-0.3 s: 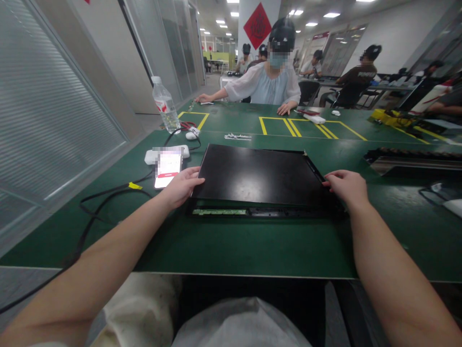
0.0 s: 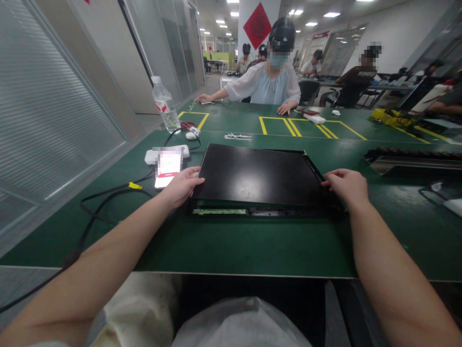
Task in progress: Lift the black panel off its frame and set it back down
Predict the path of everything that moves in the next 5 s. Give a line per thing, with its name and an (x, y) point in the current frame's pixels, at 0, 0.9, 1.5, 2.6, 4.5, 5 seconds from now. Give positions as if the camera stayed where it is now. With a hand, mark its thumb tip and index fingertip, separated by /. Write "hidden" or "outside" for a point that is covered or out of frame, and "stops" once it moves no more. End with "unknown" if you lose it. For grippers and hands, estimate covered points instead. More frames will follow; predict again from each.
left hand: (207, 182)/(208, 168) (206, 183)/(206, 170) (208, 181)/(205, 168) (207, 184)/(207, 175) (212, 204)/(215, 191) (211, 207)/(216, 194)

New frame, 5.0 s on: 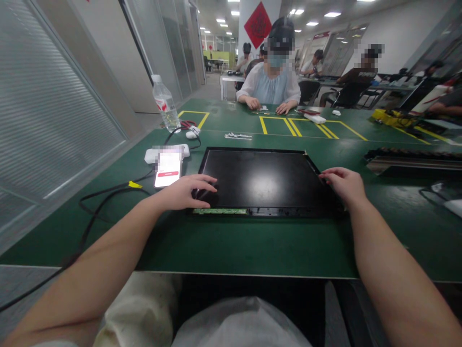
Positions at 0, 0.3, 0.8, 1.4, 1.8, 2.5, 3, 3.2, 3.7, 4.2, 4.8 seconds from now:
left hand: (211, 207)/(217, 194) (211, 206)/(217, 196) (210, 205)/(215, 198) (210, 204)/(216, 198) (212, 200)/(215, 194) (200, 183)/(201, 181) (199, 182)/(205, 180) (201, 178)/(206, 174) (206, 178)/(207, 166) stops
right hand: (324, 176)/(320, 175) (311, 184)/(305, 178) (310, 184)/(304, 180) (311, 184)/(304, 180) (312, 182)/(306, 178) (322, 182)/(320, 176) stops

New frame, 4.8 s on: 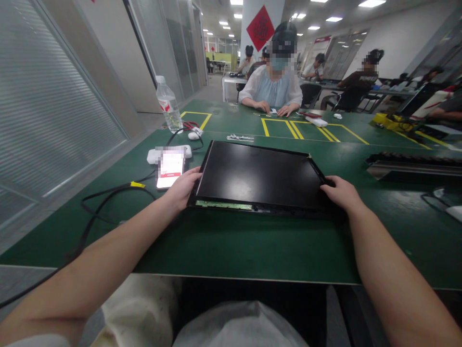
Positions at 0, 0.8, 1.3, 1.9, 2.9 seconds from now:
black flat panel: (263, 175) (259, 175) (258, 177) (258, 175) (270, 162)
left hand: (208, 177)/(211, 166) (212, 177)/(210, 164) (206, 175)/(208, 170) (210, 182)/(209, 167) (210, 176)/(207, 156)
right hand: (321, 186)/(322, 178) (321, 186)/(322, 179) (320, 185)/(321, 179) (317, 185)/(318, 179) (336, 169)/(328, 162)

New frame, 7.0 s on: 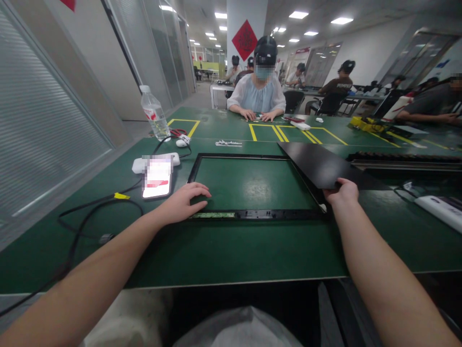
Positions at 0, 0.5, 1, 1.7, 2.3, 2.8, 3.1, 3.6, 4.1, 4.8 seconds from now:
black flat panel: (326, 166) (326, 166) (320, 161) (310, 153) (289, 159) (264, 172) (249, 173) (237, 171) (239, 175) (240, 176)
left hand: (209, 203)/(211, 200) (209, 203)/(211, 200) (209, 203)/(211, 200) (205, 195)/(207, 189) (193, 192)/(196, 188) (189, 178)/(191, 168) (181, 175)/(183, 166) (177, 172)/(176, 161) (180, 176)/(179, 165) (188, 182)/(182, 169)

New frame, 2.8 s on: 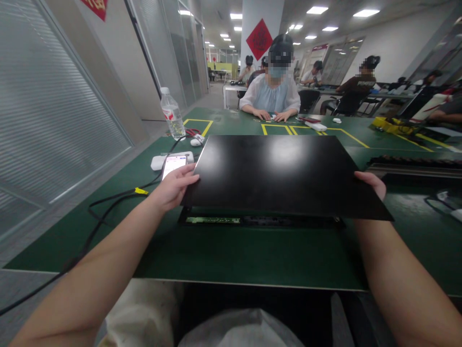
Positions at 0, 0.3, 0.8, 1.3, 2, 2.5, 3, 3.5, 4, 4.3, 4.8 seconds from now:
black flat panel: (277, 173) (261, 174) (250, 171) (251, 175) (252, 177) (252, 179) (253, 180) stops
left hand: (202, 177)/(205, 167) (196, 173)/(197, 164) (192, 170)/(191, 159) (195, 174)/(193, 163) (202, 180)/(196, 168) (200, 181)/(196, 170) (204, 183)/(198, 172) (206, 184)/(201, 174) (207, 186)/(202, 173) (206, 184)/(204, 174) (203, 183)/(207, 172)
right hand: (351, 174)/(357, 173) (328, 181)/(326, 176) (328, 180)/(329, 177) (327, 183)/(333, 181) (326, 180)/(331, 181) (325, 179)/(330, 180) (326, 178)/(330, 181) (322, 179)/(327, 184) (320, 181)/(325, 185) (314, 186)/(314, 186) (316, 187)/(314, 186)

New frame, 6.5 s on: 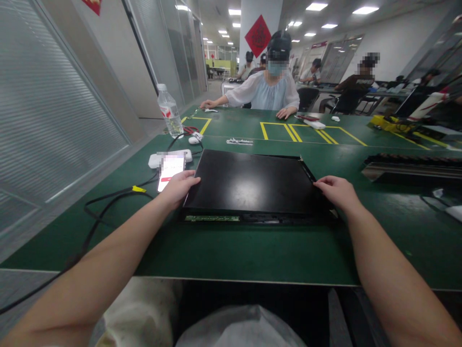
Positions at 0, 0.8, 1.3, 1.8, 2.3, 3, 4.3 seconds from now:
left hand: (204, 181)/(205, 174) (203, 186)/(204, 186) stops

